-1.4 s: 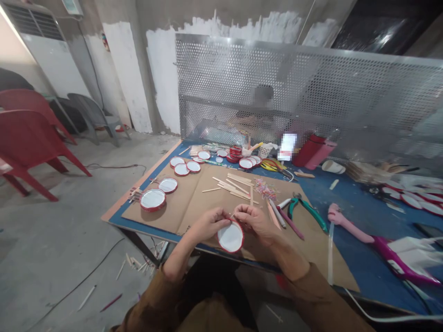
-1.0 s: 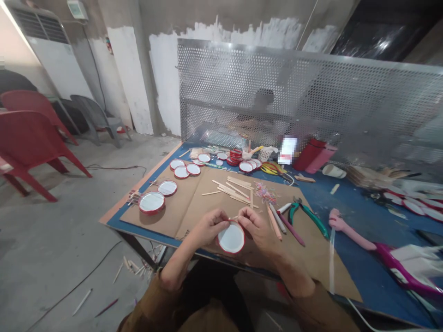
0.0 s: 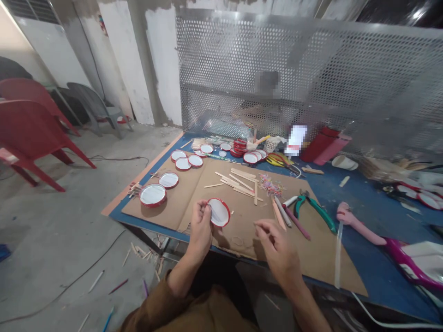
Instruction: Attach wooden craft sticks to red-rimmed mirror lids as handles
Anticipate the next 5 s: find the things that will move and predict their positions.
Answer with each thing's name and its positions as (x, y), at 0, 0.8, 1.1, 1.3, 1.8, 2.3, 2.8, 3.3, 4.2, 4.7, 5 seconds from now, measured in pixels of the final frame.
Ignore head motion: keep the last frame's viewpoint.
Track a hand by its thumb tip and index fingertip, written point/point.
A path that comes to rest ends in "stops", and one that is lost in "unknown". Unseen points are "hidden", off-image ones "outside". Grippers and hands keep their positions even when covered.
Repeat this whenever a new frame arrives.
red-rimmed round mirror lid: (218, 213) (213, 213) (219, 214) (227, 217) (230, 216) (235, 219) (231, 220) (226, 224) (230, 213) (228, 211) (227, 211)
left hand: (224, 204)/(222, 206) (224, 206)/(221, 206) (231, 210)/(227, 206) (237, 215)/(234, 208) (239, 215)/(236, 206) (247, 211)/(244, 211) (241, 212)/(241, 213) (240, 215)/(239, 216) (232, 206)/(231, 208) (234, 204)/(229, 205) (237, 206)/(233, 201)
right hand: (268, 229)/(263, 228) (257, 231)/(258, 242) (257, 236)/(257, 242) (290, 197)/(288, 201) (262, 233)/(262, 238) (295, 189)/(290, 189) (247, 218)/(244, 216) (240, 210)/(238, 215) (237, 227)/(234, 227) (239, 230)/(234, 231) (270, 223)/(265, 224)

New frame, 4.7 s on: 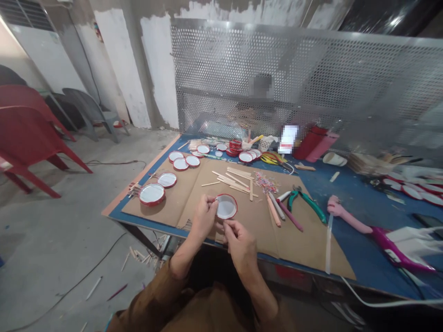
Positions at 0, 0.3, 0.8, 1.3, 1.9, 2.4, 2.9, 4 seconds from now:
red-rimmed round mirror lid: (226, 207) (225, 207) (226, 209) (228, 209) (226, 219) (226, 227) (226, 224) (226, 221)
pink rubber band: hidden hidden hidden (274, 182) (248, 197) (231, 206) hidden (231, 208)
left hand: (231, 201)/(227, 202) (234, 202)/(230, 198) (234, 209)/(236, 199) (242, 209)/(241, 204) (243, 207)/(240, 207) (242, 216)/(247, 206) (244, 214)/(239, 195) (243, 210)/(240, 210)
right hand: (237, 225)/(232, 226) (266, 217)/(262, 219) (288, 189)/(287, 191) (288, 181)/(286, 182) (262, 191)/(260, 195) (247, 201)/(245, 202) unknown

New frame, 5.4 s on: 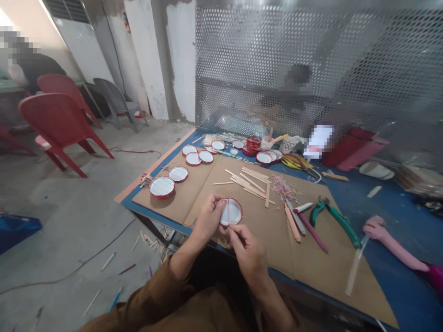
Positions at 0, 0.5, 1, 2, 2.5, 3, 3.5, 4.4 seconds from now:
red-rimmed round mirror lid: (230, 213) (223, 203) (231, 219) (230, 228) (225, 231) (227, 239) stops
pink rubber band: (228, 212) (222, 203) (230, 221) (229, 227) (223, 231) (226, 237) (226, 236) (228, 233)
tiny wooden stick piece: hidden (241, 217) (250, 216) (240, 209) (239, 219) stops
left hand: (238, 201)/(236, 203) (231, 196)/(226, 195) (249, 212)/(246, 210) (251, 223)/(252, 215) (251, 223)/(248, 219) (252, 215)/(250, 219) (248, 218)/(249, 223) (247, 218)/(248, 223)
right hand: (243, 231)/(238, 229) (261, 227)/(256, 226) (263, 216)/(261, 216) (253, 208)/(256, 216) (252, 212)/(255, 216) (253, 213)/(252, 215) (256, 218)/(256, 221) (253, 218)/(251, 222)

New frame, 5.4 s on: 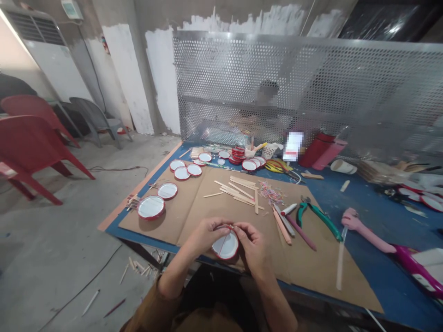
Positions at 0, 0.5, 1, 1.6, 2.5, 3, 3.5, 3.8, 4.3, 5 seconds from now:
red-rimmed round mirror lid: (225, 243) (225, 241) (224, 238) (223, 235) (223, 234) (224, 237) (224, 239) (225, 241) (224, 246) (224, 247)
pink rubber band: (224, 243) (223, 241) (224, 238) (222, 235) (223, 234) (223, 237) (224, 239) (225, 241) (224, 246) (224, 247)
left hand: (244, 231)/(247, 224) (241, 230)/(243, 227) (239, 225)/(242, 225) (235, 220)/(236, 220) (233, 221)/(236, 221) (235, 223)/(238, 224) (237, 227)/(241, 226) (237, 228)/(239, 227) (239, 231)/(240, 232) (237, 228)/(241, 233)
right hand: (247, 227)/(243, 228) (250, 229)/(247, 231) (252, 240)/(251, 247) (242, 256)/(239, 265) (248, 241)/(241, 235) (245, 228)/(241, 227) (244, 232)/(240, 226) (245, 234)/(242, 226) (243, 236)/(240, 232) (241, 235)/(242, 237)

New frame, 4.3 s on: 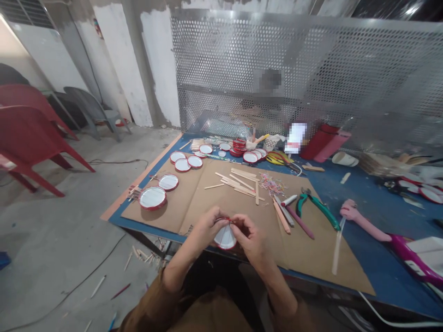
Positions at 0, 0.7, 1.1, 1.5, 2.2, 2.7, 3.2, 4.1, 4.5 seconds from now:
red-rimmed round mirror lid: (225, 235) (225, 236) (225, 236) (225, 236) (224, 239) (238, 224) (239, 225) (234, 222) (235, 222)
pink rubber band: (225, 235) (225, 236) (225, 236) (225, 236) (224, 239) (238, 224) (239, 225) (234, 222) (235, 222)
left hand: (239, 221)/(240, 222) (238, 219)/(242, 222) (238, 218)/(242, 222) (238, 217)/(243, 221) (239, 218)/(242, 223) (244, 239)/(248, 208) (244, 240)/(249, 210) (246, 238)/(245, 207) (244, 238)/(246, 207)
right hand: (243, 225)/(240, 222) (242, 225)/(242, 226) (242, 225)/(244, 227) (243, 225)/(246, 225) (243, 225)/(246, 227) (259, 212)/(261, 214) stops

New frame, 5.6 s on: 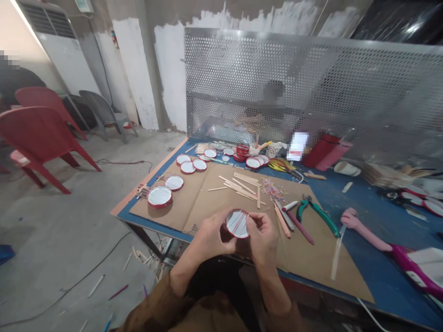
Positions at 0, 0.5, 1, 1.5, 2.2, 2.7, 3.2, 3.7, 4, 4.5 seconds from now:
red-rimmed round mirror lid: (238, 224) (241, 223) (233, 225) (233, 229) (231, 234) (232, 234) (232, 234) (228, 224) (232, 221) (235, 214)
pink rubber band: (238, 223) (241, 223) (233, 224) (233, 229) (229, 233) (230, 232) (230, 233) (228, 223) (232, 220) (235, 214)
left hand: (246, 240)/(250, 211) (250, 235)/(245, 204) (245, 217)/(244, 217) (244, 217)/(246, 215) (241, 218)/(246, 221) (242, 218)/(248, 221) (242, 218)/(248, 221) (238, 209)/(240, 209) (248, 227)/(245, 207) (235, 210)/(237, 207)
right hand: (260, 216)/(261, 217) (261, 214)/(262, 215) (253, 219)/(250, 217) (250, 222)/(249, 218) (246, 224)/(248, 224) (247, 224)/(250, 224) (246, 225)/(251, 227) (251, 223)/(251, 219) (255, 220)/(256, 218) (285, 216)/(281, 215)

